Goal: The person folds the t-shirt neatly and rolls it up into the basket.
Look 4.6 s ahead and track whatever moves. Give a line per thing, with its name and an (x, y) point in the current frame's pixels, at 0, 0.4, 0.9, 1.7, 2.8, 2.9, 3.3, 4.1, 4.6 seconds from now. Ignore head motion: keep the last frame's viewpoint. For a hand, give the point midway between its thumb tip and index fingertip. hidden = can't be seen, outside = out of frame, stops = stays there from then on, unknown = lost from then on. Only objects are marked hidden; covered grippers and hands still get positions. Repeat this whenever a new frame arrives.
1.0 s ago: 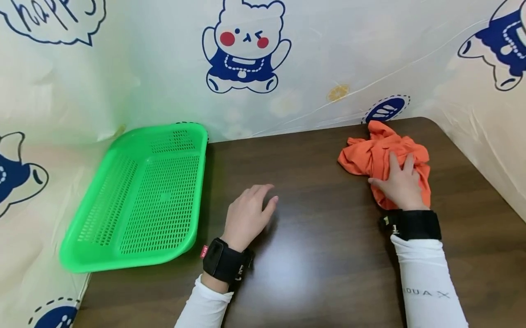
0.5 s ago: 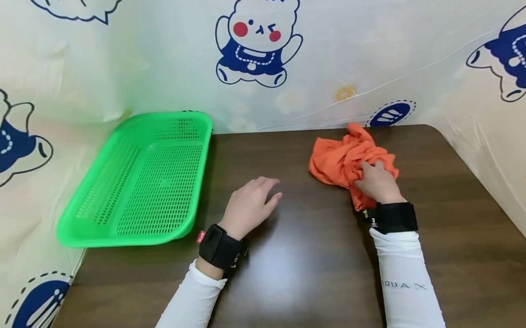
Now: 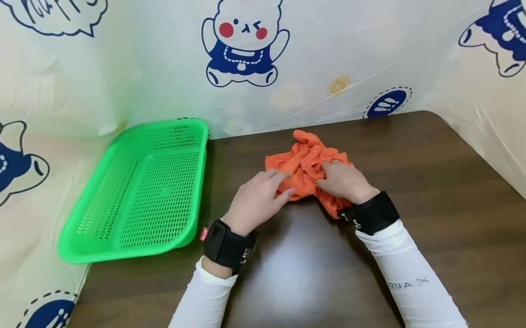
orange t-shirt: (309, 169) (296, 187) (293, 205) (287, 202) (305, 194) (307, 191) (291, 202) (307, 183) (295, 205)
left hand: (283, 184) (285, 181) (276, 179) (267, 167) (273, 180) (272, 176) (287, 168) (262, 155) (290, 164)
right hand: (315, 177) (305, 187) (297, 177) (303, 176) (354, 130) (361, 130) (294, 160) (355, 129) (289, 169)

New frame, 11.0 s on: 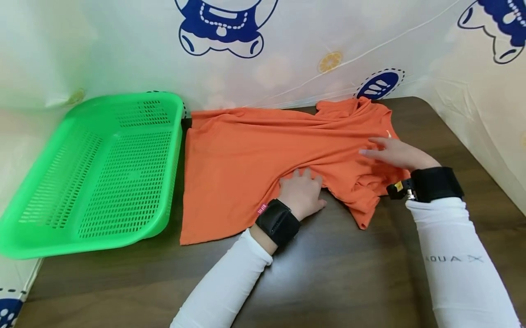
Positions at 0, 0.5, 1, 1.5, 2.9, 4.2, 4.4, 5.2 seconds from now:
orange t-shirt: (286, 157) (285, 150) (285, 150) (286, 148) (304, 173) (307, 172) stops
left hand: (316, 192) (298, 179) (331, 194) (314, 171) (238, 222) (357, 254) (380, 272) (363, 266)
right hand: (356, 145) (342, 148) (346, 164) (329, 198) (413, 253) (395, 232) (387, 247) (408, 247)

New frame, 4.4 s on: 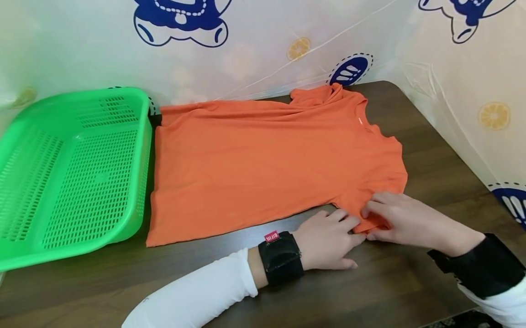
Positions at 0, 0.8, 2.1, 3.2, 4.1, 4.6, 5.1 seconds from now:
orange t-shirt: (281, 159) (282, 163) (276, 167) (285, 194) (287, 173) (292, 174) (293, 164)
left hand: (353, 254) (336, 250) (166, 243) (139, 295) (113, 224) (119, 197) (168, 153)
right hand: (360, 230) (380, 227) (391, 222) (391, 271) (412, 226) (390, 192) (349, 135)

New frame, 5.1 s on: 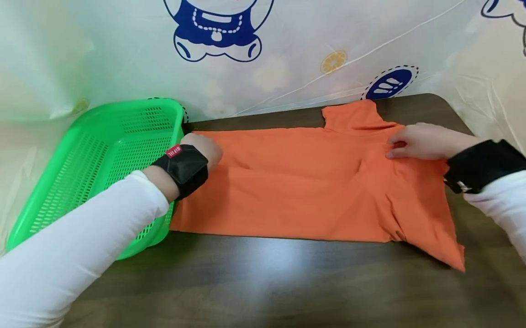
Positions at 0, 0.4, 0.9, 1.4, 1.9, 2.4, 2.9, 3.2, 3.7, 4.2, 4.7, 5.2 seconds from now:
orange t-shirt: (321, 184) (315, 178) (308, 181) (310, 182) (312, 183) (316, 186) (318, 187) (314, 190) (313, 191) (310, 192) (309, 188) (305, 186)
left hand: (196, 166) (205, 164) (200, 202) (191, 221) (185, 220) (180, 221) (178, 220) (169, 236) (188, 218) (185, 213) (199, 193) (189, 190)
right hand: (385, 155) (368, 148) (427, 204) (433, 202) (445, 198) (449, 206) (444, 203) (413, 206) (425, 205) (401, 195) (286, 190) (289, 198)

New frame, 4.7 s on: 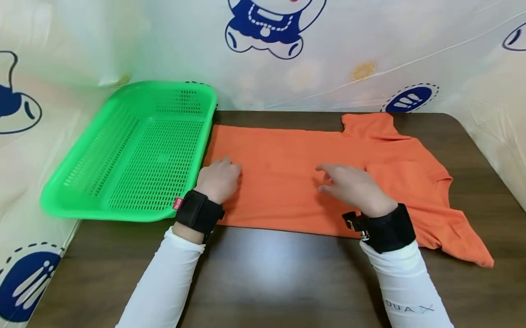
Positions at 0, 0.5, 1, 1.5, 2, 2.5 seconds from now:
left hand: (230, 175) (221, 171) (218, 169) (223, 175) (241, 178) unknown
right hand: (313, 181) (313, 189) (313, 189) (311, 185) (353, 168) unknown

